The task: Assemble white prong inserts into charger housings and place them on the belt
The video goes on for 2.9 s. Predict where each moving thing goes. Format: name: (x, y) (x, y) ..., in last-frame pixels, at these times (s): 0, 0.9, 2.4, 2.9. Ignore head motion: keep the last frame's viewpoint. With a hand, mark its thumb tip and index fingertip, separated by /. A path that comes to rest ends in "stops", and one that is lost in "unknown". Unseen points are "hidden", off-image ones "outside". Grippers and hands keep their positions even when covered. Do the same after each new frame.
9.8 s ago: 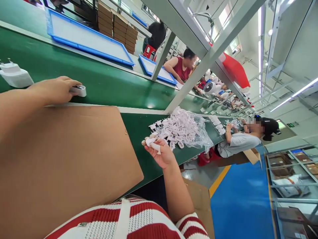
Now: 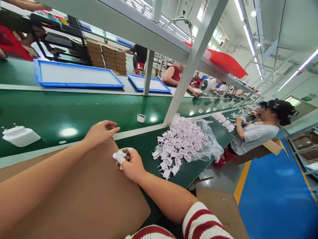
white charger housing: (141, 118) hidden (85, 181) (63, 145)
white prong insert: (120, 156) (119, 159) (107, 166) (76, 137)
right hand: (107, 155)/(118, 153) (113, 160)/(116, 156) (116, 166)/(108, 169) (99, 175)/(107, 160)

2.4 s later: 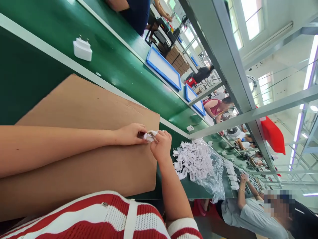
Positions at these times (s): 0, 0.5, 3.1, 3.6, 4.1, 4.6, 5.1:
white charger housing: (147, 136) (145, 107) hidden hidden hidden (121, 62) (121, 62)
white prong insert: (151, 136) (147, 107) hidden hidden hidden hidden (77, 31)
white charger housing: (190, 128) (190, 128) (190, 128) (190, 128) (190, 128) (173, 111) (154, 139)
white prong insert: hidden hidden hidden (182, 146) (161, 141) (172, 141) (164, 142)
left hand: (150, 141)/(144, 140) (148, 112)/(146, 109) unknown
right hand: (155, 140)/(150, 138) (148, 138)/(154, 132) (193, 160)/(194, 158) (182, 148)/(180, 145) (153, 145)/(153, 136) (161, 137)/(160, 134) (156, 141)/(158, 136)

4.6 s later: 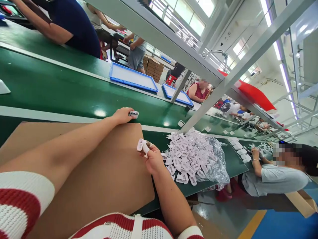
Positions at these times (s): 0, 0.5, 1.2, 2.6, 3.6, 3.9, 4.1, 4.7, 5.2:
white charger housing: (133, 114) (125, 152) (121, 152) (93, 105) (68, 102) stops
white prong insert: (141, 145) (130, 149) (114, 151) (93, 101) (65, 96) stops
white charger housing: (181, 123) (181, 123) (181, 123) (181, 123) (145, 117) (128, 140) (122, 151) (128, 153) (128, 154)
white prong insert: hidden hidden hidden hidden (134, 149) (143, 143) (138, 146) (129, 150) (130, 152)
left hand: (136, 116)/(134, 113) (129, 157)/(128, 152) (127, 156)/(124, 158) (104, 108)/(98, 104) (148, 121)/(148, 117) (130, 144)/(130, 140) (123, 163)/(124, 143) (124, 161)/(129, 148) (122, 160)/(128, 155)
right hand: (140, 144)/(141, 141) (134, 150)/(137, 144) (133, 152)/(126, 153) (168, 135)/(164, 134) (129, 148)/(134, 148) (142, 141)/(142, 143) (136, 144)/(138, 145) (127, 148)/(130, 145) (130, 153)/(131, 146)

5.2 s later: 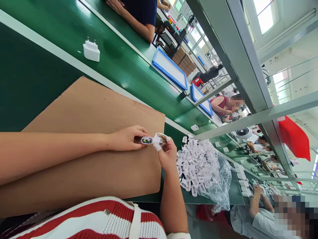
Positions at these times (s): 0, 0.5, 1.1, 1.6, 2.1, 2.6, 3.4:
white charger housing: (147, 140) (142, 139) (142, 139) (143, 140) (146, 91) (138, 85) (138, 85)
white prong insert: (156, 141) (148, 139) (147, 139) (148, 140) (149, 90) (140, 80) (140, 80)
white charger housing: (195, 127) (195, 127) (195, 127) (195, 127) (195, 127) (195, 127) (154, 139)
left hand: (146, 145)/(150, 142) (145, 143)/(143, 144) (145, 144)/(142, 145) (145, 146)/(144, 146) (151, 94)/(148, 91) (165, 106)/(167, 97) (152, 144)/(150, 139)
right hand: (155, 142)/(157, 135) (156, 144)/(147, 137) (155, 144)/(147, 143) (152, 142)/(149, 133) (182, 143)/(178, 141) (154, 143)/(154, 142) (162, 141)/(160, 135)

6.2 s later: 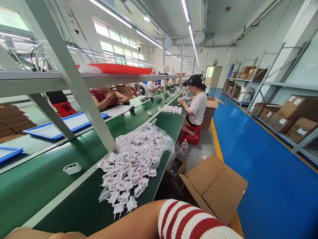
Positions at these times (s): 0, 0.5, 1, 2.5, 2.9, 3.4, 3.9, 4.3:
white charger housing: (73, 169) (73, 169) (73, 169) outside outside outside outside outside

